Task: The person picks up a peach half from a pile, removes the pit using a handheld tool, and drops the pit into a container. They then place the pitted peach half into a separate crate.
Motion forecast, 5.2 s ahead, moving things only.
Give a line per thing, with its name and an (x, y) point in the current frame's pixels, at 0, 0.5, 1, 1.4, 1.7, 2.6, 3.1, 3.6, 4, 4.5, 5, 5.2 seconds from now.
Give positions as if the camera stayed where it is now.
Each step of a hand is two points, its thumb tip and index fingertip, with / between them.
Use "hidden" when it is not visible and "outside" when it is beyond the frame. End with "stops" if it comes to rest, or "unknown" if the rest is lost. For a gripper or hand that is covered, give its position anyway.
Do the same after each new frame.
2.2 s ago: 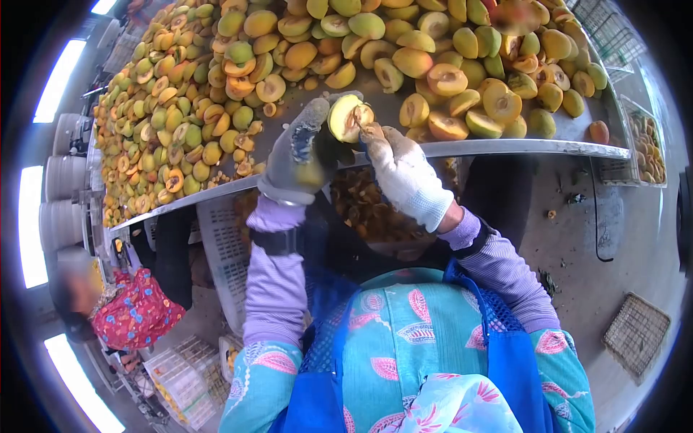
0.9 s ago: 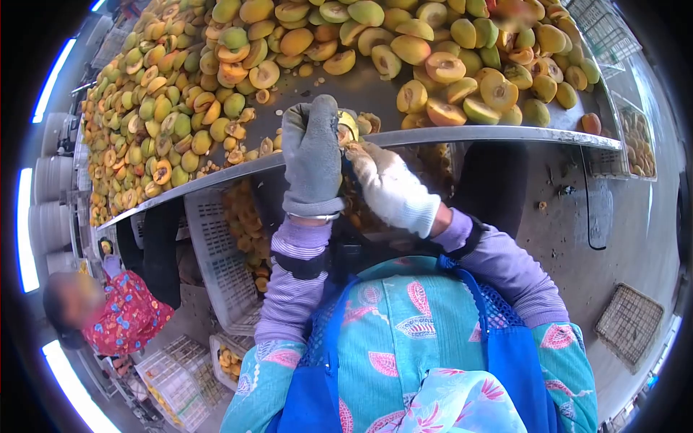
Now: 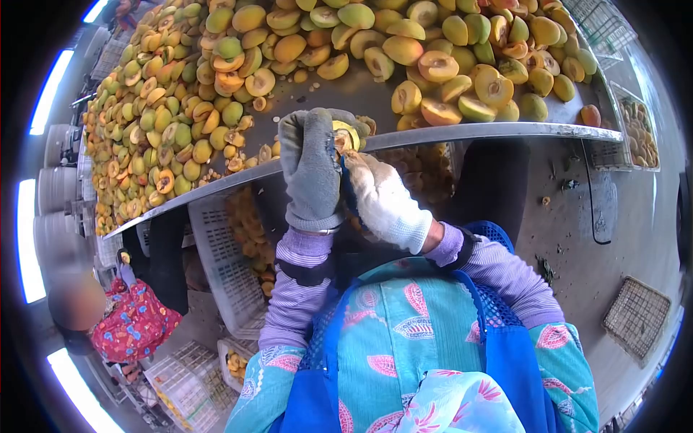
wooden-handled pitting tool: (349, 158) (362, 188) (366, 208) (439, 170) (371, 141) (358, 194) (337, 215) (359, 197) (339, 182) (294, 143) (300, 153) (302, 158)
yellow-green peach half: (344, 136) (354, 129) (246, 197) hidden hidden hidden hidden hidden hidden hidden hidden hidden
yellow peach half: (406, 97) (406, 97) (406, 97) (422, 83) (367, 115) (347, 142) (315, 166) (224, 214) hidden hidden hidden hidden
yellow peach half: hidden hidden hidden hidden (209, 135) (209, 135) (209, 135) (209, 135) (218, 134) (275, 129) (286, 129) (294, 128)
left hand: (316, 115)/(322, 118) (357, 97)/(372, 115) (246, 173)/(253, 173) (421, 101)/(398, 87) (357, 80)/(376, 94) (333, 103)/(360, 129) (295, 128)/(324, 148) (213, 166)/(223, 176) (241, 139)/(225, 142) (251, 106)/(289, 101) (248, 114)/(294, 103) (262, 111)/(303, 107)
right hand: (353, 159)/(346, 168) (360, 137)/(350, 181) (360, 166)/(358, 209) (444, 134)/(423, 159) (374, 141)/(379, 150) (353, 150)/(347, 196) (329, 168)/(337, 220) (355, 161)/(354, 205) (320, 150)/(325, 182) (288, 145)/(306, 160) (296, 152)/(303, 169) (298, 144)/(299, 175)

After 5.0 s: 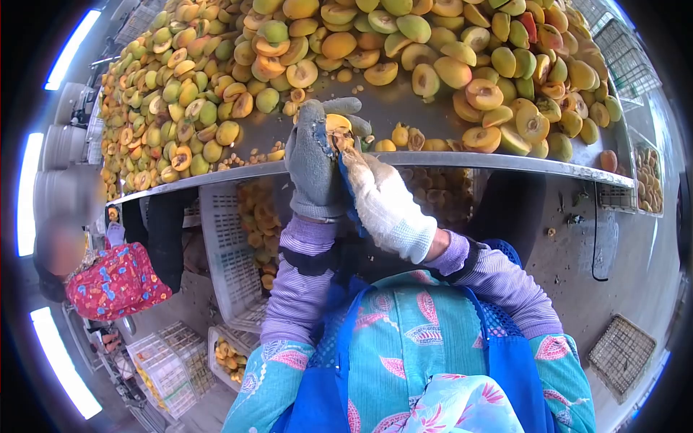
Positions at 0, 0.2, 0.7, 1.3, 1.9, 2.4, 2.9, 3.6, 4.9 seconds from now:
wooden-handled pitting tool: (349, 157) (352, 162) (347, 212) (303, 204) (363, 189) (337, 160) (359, 197) (390, 205) (358, 187)
yellow peach half: (338, 130) (347, 130) (313, 155) (283, 157) hidden hidden hidden hidden hidden
yellow peach half: (227, 133) (227, 133) (227, 133) (227, 133) (222, 125) (317, 148) (353, 148) (275, 176) hidden
orange peach half: (243, 105) (243, 105) (243, 105) (243, 105) (243, 105) (243, 105) (243, 105) (243, 105) (347, 136)
left hand: (304, 107)/(349, 104) (319, 107)/(358, 110) (281, 137)/(330, 133) (262, 151)/(292, 143) (242, 131)/(229, 121) (311, 126)/(324, 118) (343, 113)/(360, 125) (259, 148)/(277, 144) (339, 106)/(361, 123)
right hand: (348, 155)/(346, 173) (353, 149)/(344, 179) (345, 170)/(349, 218) (303, 172)/(305, 216) (353, 159)/(354, 193) (333, 161)/(341, 178) (357, 148)/(338, 201) (396, 166)/(397, 214) (359, 148)/(343, 191)

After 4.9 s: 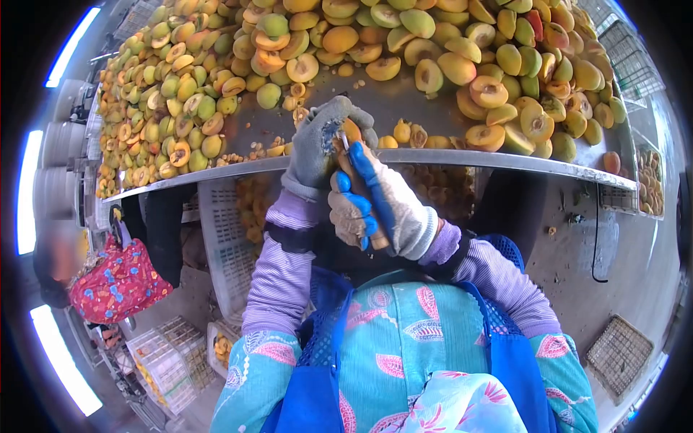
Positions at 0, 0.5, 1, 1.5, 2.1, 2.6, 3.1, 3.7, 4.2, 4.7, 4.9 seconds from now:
wooden-handled pitting tool: (360, 186) (340, 204) (380, 179) (350, 149) (364, 161) (382, 199) (393, 210) outside (259, 1) outside outside
orange peach half: (349, 132) (306, 153) hidden hidden hidden hidden hidden hidden hidden hidden hidden
green peach half: (269, 95) (269, 95) (260, 84) (333, 129) (362, 124) (380, 142) (242, 198) hidden hidden hidden hidden
left hand: (340, 102)/(363, 120) (291, 135)/(305, 135) (272, 90)/(263, 85) (303, 102)/(332, 98) (347, 101)/(368, 104) (369, 115)/(389, 123) (240, 169)/(232, 166) outside (255, 8)/(253, 8) (243, 44)/(244, 46) (264, 73)/(256, 69)
right hand: (361, 145)/(344, 190) (335, 170)/(338, 219) (370, 143)/(365, 184) (346, 150)/(346, 166) (368, 142)/(355, 172) (380, 149)/(371, 205) (377, 166)/(371, 214) outside (266, 4)/(269, 4) (258, 9)/(261, 5) outside

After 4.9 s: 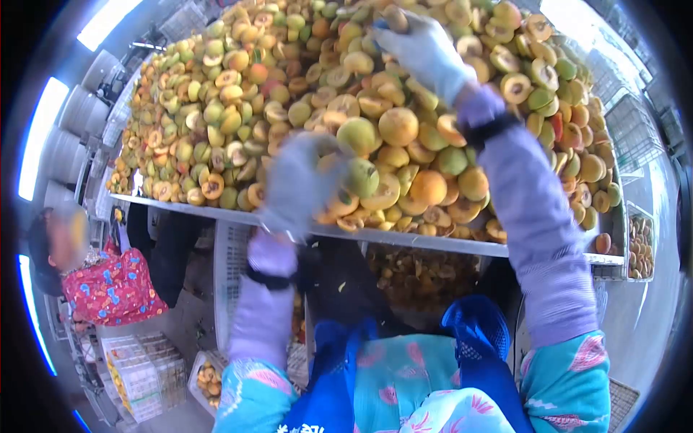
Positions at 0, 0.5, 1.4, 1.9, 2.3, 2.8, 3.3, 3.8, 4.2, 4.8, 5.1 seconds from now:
wooden-handled pitting tool: (394, 19) (413, 216) (413, 291) (430, 307) (387, 265) (400, 257) (406, 261) (421, 297) (427, 300) (412, 279) (388, 266)
pale yellow-green peach half: hidden (371, 186) (421, 250) hidden hidden hidden hidden hidden hidden hidden hidden
orange peach half: hidden hidden (327, 211) (327, 211) (338, 218) (388, 233) (412, 237) (418, 242) (418, 242) hidden hidden
orange peach half with leaf: (343, 198) (343, 198) (343, 198) (343, 198) (343, 198) (343, 198) (343, 198) (343, 198) (343, 198) (347, 205) (383, 249)
left hand: (334, 147)/(324, 138) (372, 189)/(369, 164) (428, 212)/(436, 233) (317, 221)/(298, 205) (347, 230)/(331, 202) (389, 238)/(390, 212) (404, 214)/(406, 215) (430, 222)/(439, 239) (412, 225)/(430, 241) (358, 208)/(341, 194) (373, 229)/(392, 223)
right hand: (375, 35)/(378, 33) (416, 219)/(418, 215) (413, 257)/(400, 289) (433, 276)/(422, 297) (387, 272)/(389, 269) (404, 260)/(398, 266) (407, 256)/(389, 260) (430, 261)/(413, 297) (434, 268)/(427, 306) (418, 270)/(406, 282) (389, 267)/(389, 276)

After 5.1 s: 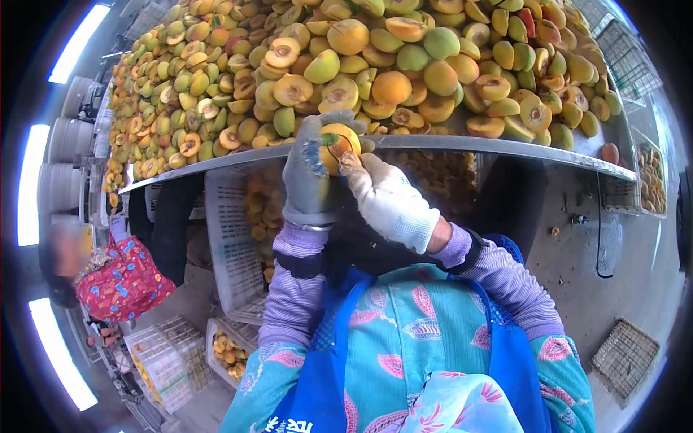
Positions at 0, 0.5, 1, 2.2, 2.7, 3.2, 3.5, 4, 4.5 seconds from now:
wooden-handled pitting tool: (349, 165) (374, 192) (405, 190) (371, 193) (408, 200) (367, 135) (374, 143) (397, 188) (435, 203)
orange peach half with leaf: (339, 146) (357, 146) hidden hidden hidden hidden hidden hidden hidden
orange peach half: (292, 90) (292, 90) (288, 77) (363, 142) hidden hidden hidden hidden hidden
yellow-green peach half: (339, 95) (339, 95) (339, 95) (339, 95) (339, 95) (354, 117) (366, 112) (394, 136) (266, 177)
left hand: (319, 122)/(346, 119) (333, 123)/(363, 127) (303, 88)/(287, 72) (343, 119)/(367, 121) (333, 96)/(306, 118) (344, 107)/(351, 91) (346, 100)/(357, 95) (388, 105)/(408, 122) (276, 146)/(270, 140)
right hand: (346, 162)/(355, 179) (371, 160)/(364, 201) (399, 153)/(384, 184) (370, 154)/(361, 197) (409, 161)/(395, 197) (367, 129)/(372, 152) (372, 137)/(364, 160) (401, 146)/(386, 189) (434, 166)/(424, 207)

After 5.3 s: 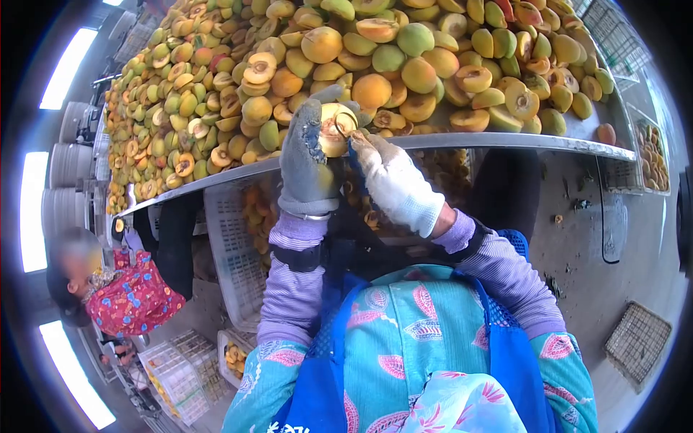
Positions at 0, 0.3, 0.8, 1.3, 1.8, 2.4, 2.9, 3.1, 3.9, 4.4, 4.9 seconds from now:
wooden-handled pitting tool: (353, 139) (357, 143) (361, 162) (366, 168) (389, 189) (354, 195) (369, 144) (317, 93) (313, 94) (317, 74) (323, 141)
yellow peach half: (337, 128) (340, 126) (358, 131) (365, 141) (380, 139) (319, 149) hidden hidden hidden hidden hidden
yellow-orange cut peach: (257, 110) (257, 110) (257, 110) (257, 110) (257, 110) (257, 110) (246, 110) (297, 108) (285, 96) (295, 118) (300, 137)
left hand: (335, 117)/(333, 103) (317, 104)/(341, 95) (335, 113)/(346, 106) (354, 112)/(368, 121) (367, 105)/(394, 125) (282, 130)/(313, 124) (252, 105)/(245, 96) (270, 101)/(300, 94) (271, 97)/(268, 83) (262, 105)/(293, 98) (251, 122)/(303, 102)
right hand: (356, 143)/(359, 160) (363, 144)/(359, 159) (359, 157)/(344, 158) (355, 164)/(351, 177) (393, 142)/(379, 183) (366, 147)/(360, 195) (349, 148)/(357, 162) (291, 125)/(312, 90) (287, 76)/(292, 97) (291, 88)/(311, 74) (319, 148)/(340, 147)

